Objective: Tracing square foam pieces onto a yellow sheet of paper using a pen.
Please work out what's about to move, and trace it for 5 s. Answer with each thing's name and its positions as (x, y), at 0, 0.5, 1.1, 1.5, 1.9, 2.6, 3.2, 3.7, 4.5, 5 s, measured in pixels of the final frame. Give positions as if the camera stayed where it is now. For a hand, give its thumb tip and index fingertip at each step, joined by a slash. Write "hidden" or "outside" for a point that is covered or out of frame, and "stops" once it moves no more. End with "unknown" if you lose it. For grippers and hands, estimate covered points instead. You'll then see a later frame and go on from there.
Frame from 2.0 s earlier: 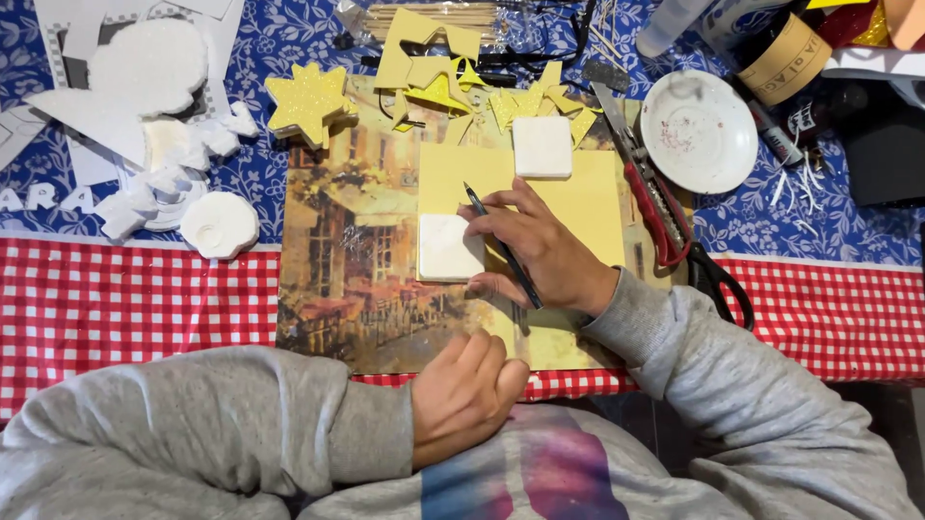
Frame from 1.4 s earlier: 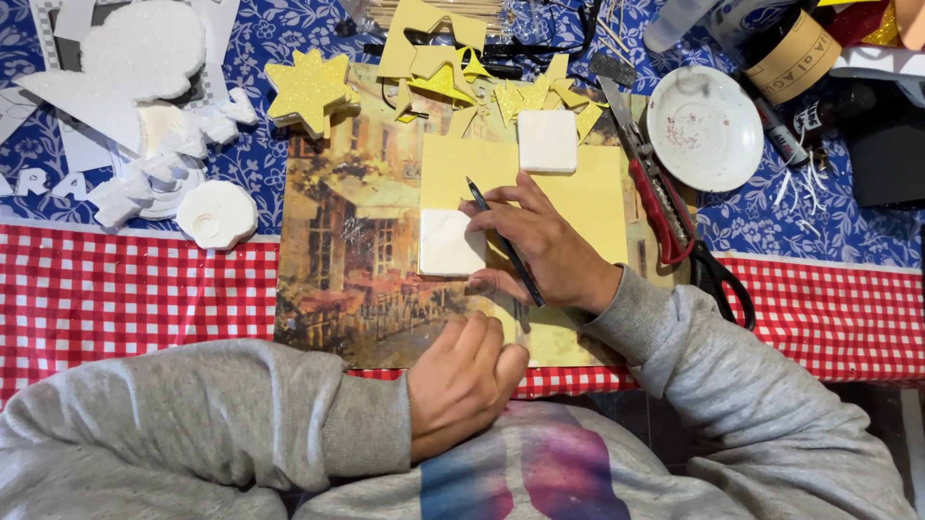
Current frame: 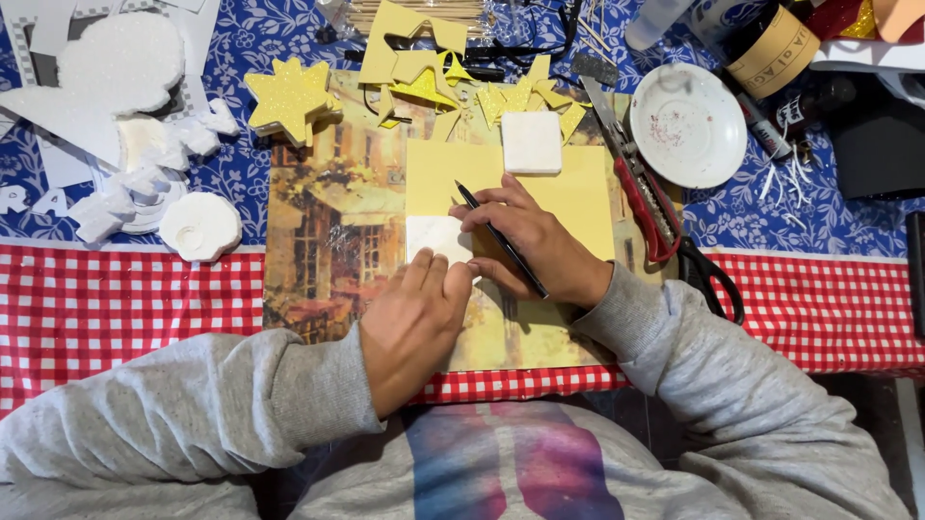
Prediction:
black pen: (502, 240) (500, 239) (495, 237) (495, 238) (495, 239) (501, 240) (505, 238) (480, 178) (463, 204) (464, 178)
left hand: (444, 307)/(447, 277) (460, 309)/(455, 286) (477, 332)/(458, 312) (480, 338)/(456, 311) (484, 340)/(457, 308) (489, 342)/(464, 309) (490, 346)/(459, 305) (490, 353)/(451, 311) stops
right hand: (473, 268)/(467, 224) (468, 268)/(465, 224) (465, 266)/(460, 223) (464, 268)/(461, 226) (465, 268)/(461, 227) (469, 265)/(466, 227) (471, 269)/(468, 221) (442, 196)/(432, 188) (425, 218)/(421, 213) (425, 201)/(422, 201)

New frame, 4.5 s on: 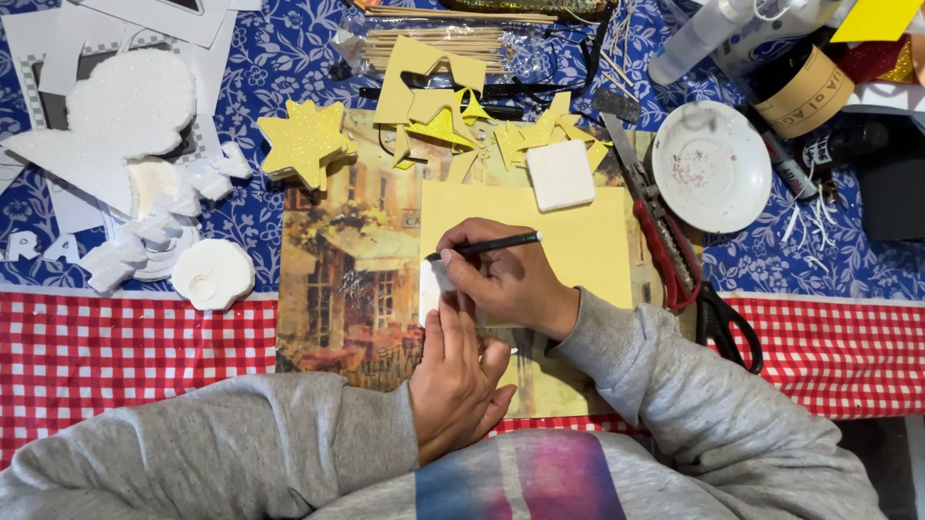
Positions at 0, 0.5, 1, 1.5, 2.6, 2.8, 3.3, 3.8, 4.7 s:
black pen: (484, 246) (485, 221) (488, 227) (536, 241) (554, 325) (565, 321) (557, 320) (555, 350) (532, 311)
left hand: (508, 387)/(469, 351) (509, 385)/(470, 345) (510, 385)/(470, 344) (510, 386)/(472, 346) (522, 415)/(469, 347) (522, 415)/(468, 348) (519, 412)/(468, 347) (519, 415)/(466, 344) (508, 425)/(476, 319)
right hand: (447, 259)/(444, 253) (448, 242)/(444, 241) (451, 246)/(452, 245) (497, 257)/(500, 255) (515, 327)/(513, 323) (521, 321)/(521, 315) (516, 324)/(514, 320) (512, 343)/(506, 333) (488, 314)/(479, 300)

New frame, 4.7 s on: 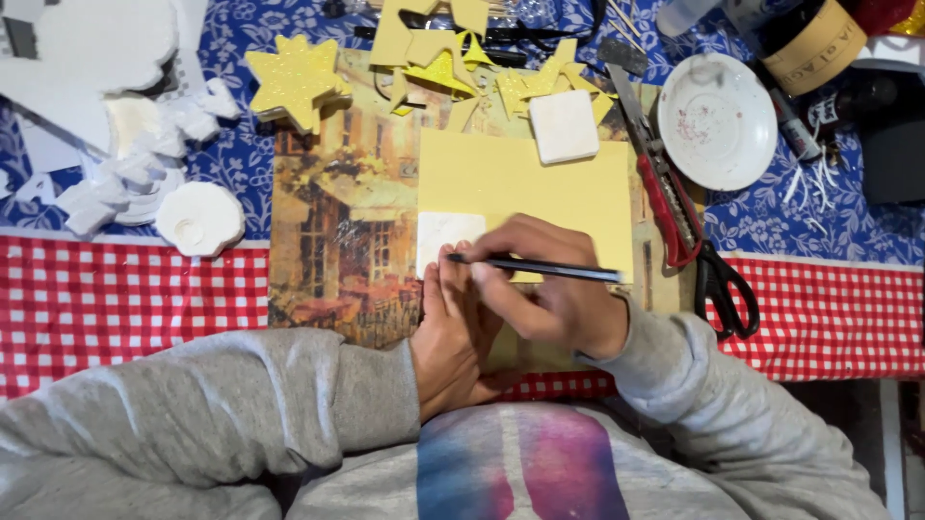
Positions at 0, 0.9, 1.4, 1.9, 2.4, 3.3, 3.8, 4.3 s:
black pen: (535, 267) (388, 254) (383, 250) (383, 233) (374, 258) (437, 163) stops
left hand: (501, 387)/(471, 280) (513, 376)/(484, 296) (516, 375)/(482, 295) (514, 374)/(470, 304) (514, 378)/(478, 311) (515, 380)/(465, 308) stops
right hand: (489, 270)/(479, 255) (392, 289)/(401, 273) (385, 288)/(382, 274) (383, 276)/(386, 267) (385, 295)/(387, 273) (408, 189)/(418, 193) stops

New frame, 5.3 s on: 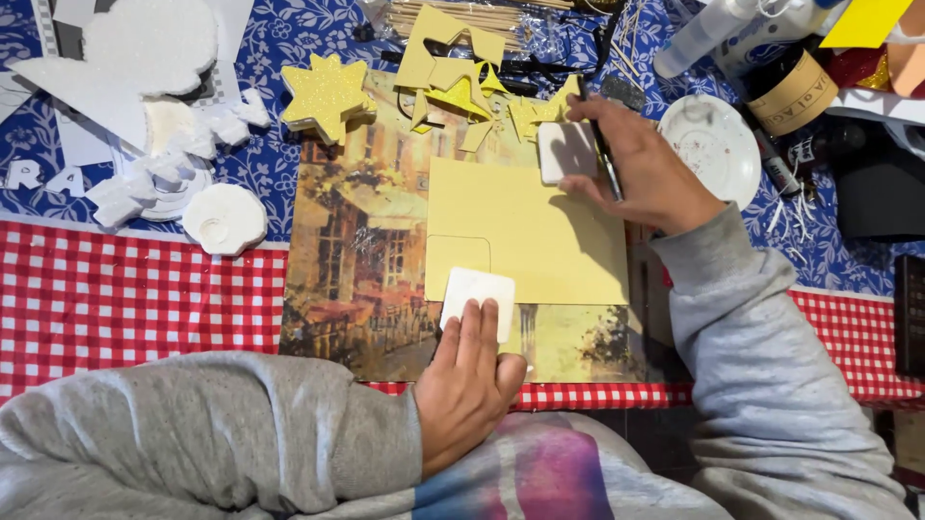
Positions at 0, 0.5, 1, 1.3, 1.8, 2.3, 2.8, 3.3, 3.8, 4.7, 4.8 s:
black pen: (600, 139) (595, 141) (542, 263) (533, 266) (537, 266) (538, 264) (568, 254) (599, 219) (553, 255) (548, 263) (549, 263)
white foam square: (477, 303) (350, 243) (396, 270) (380, 246) (370, 253) (370, 253) (370, 253) (404, 259) (504, 269) stops
white foam square: (568, 152) (568, 139) (516, 272) (507, 273) (508, 275) (509, 272) (528, 250) (578, 186) (568, 186) stops
left hand: (510, 380)/(486, 362) (392, 289)/(371, 260) (419, 295)/(414, 272) (387, 268)/(386, 256) (423, 326)/(430, 308) (530, 421)/(520, 408) (483, 346)/(478, 336) (419, 303)/(407, 228) (507, 333)/(498, 266) (494, 406)/(501, 378) (494, 406)/(499, 380)
right hand: (567, 183)/(575, 112) (563, 174)/(572, 107) (515, 307)/(518, 242) (500, 307)/(509, 245) (503, 315)/(508, 242) (505, 311)/(510, 240) (522, 286)/(542, 219) (566, 220)/(582, 187) (519, 312)/(521, 232) (513, 310)/(515, 242) (512, 310)/(515, 242)

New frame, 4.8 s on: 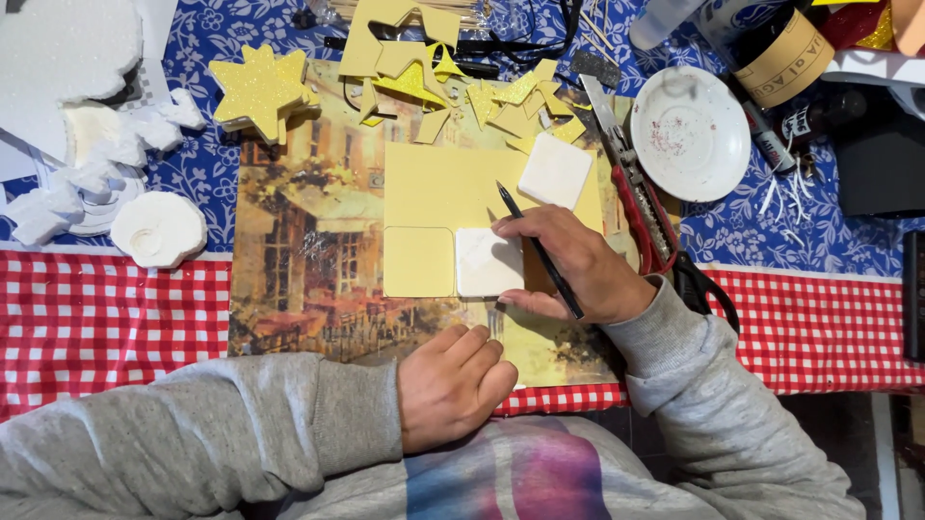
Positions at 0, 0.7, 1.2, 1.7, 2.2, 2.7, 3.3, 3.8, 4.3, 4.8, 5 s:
black pen: (539, 250) (537, 252) (536, 250) (532, 243) (536, 244) (539, 245) (548, 240) (509, 167) (469, 171) (471, 184) (477, 181)
left hand: (490, 397)/(494, 371) (502, 385)/(491, 358) (517, 371)/(490, 330) (545, 435)/(536, 420) (477, 305)/(486, 281) (473, 314)/(478, 288) (513, 323)/(501, 307) (541, 346)/(515, 306) (535, 342)/(509, 311) stops
right hand: (505, 299)/(503, 230) (504, 300)/(505, 233) (505, 298)/(507, 232) (499, 293)/(502, 229) (506, 292)/(502, 227) (512, 285)/(505, 229) (521, 281)/(507, 219) (477, 194)/(471, 186) (453, 201)/(458, 198) (454, 212)/(464, 209) (456, 207)/(464, 207)

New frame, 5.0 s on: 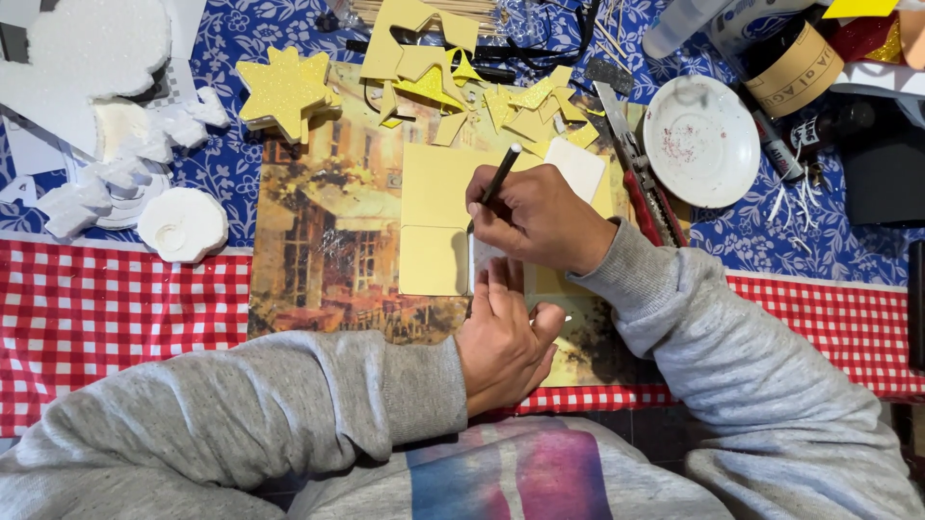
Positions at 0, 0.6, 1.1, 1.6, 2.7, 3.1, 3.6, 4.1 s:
black pen: (494, 185) (519, 186) (560, 192) (585, 198) (605, 266) (610, 261) (604, 269) (586, 311)
white foam square: (502, 261) (502, 262) (501, 262) (500, 262) (507, 259) (513, 254) stops
left hand: (546, 344)/(524, 312) (545, 348)/(526, 311) (537, 352)/(525, 311) (530, 349)/(525, 304) (519, 334)/(524, 280) (525, 312)/(530, 267) (521, 292)/(518, 254) (510, 275)/(517, 234)
right hand: (473, 210)/(481, 210) (497, 209)/(502, 206) (536, 209)/(540, 207) (555, 212)/(555, 209) (572, 268)/(570, 267) (573, 264)/(571, 265) (572, 273)/(571, 273) (558, 310)/(553, 302)

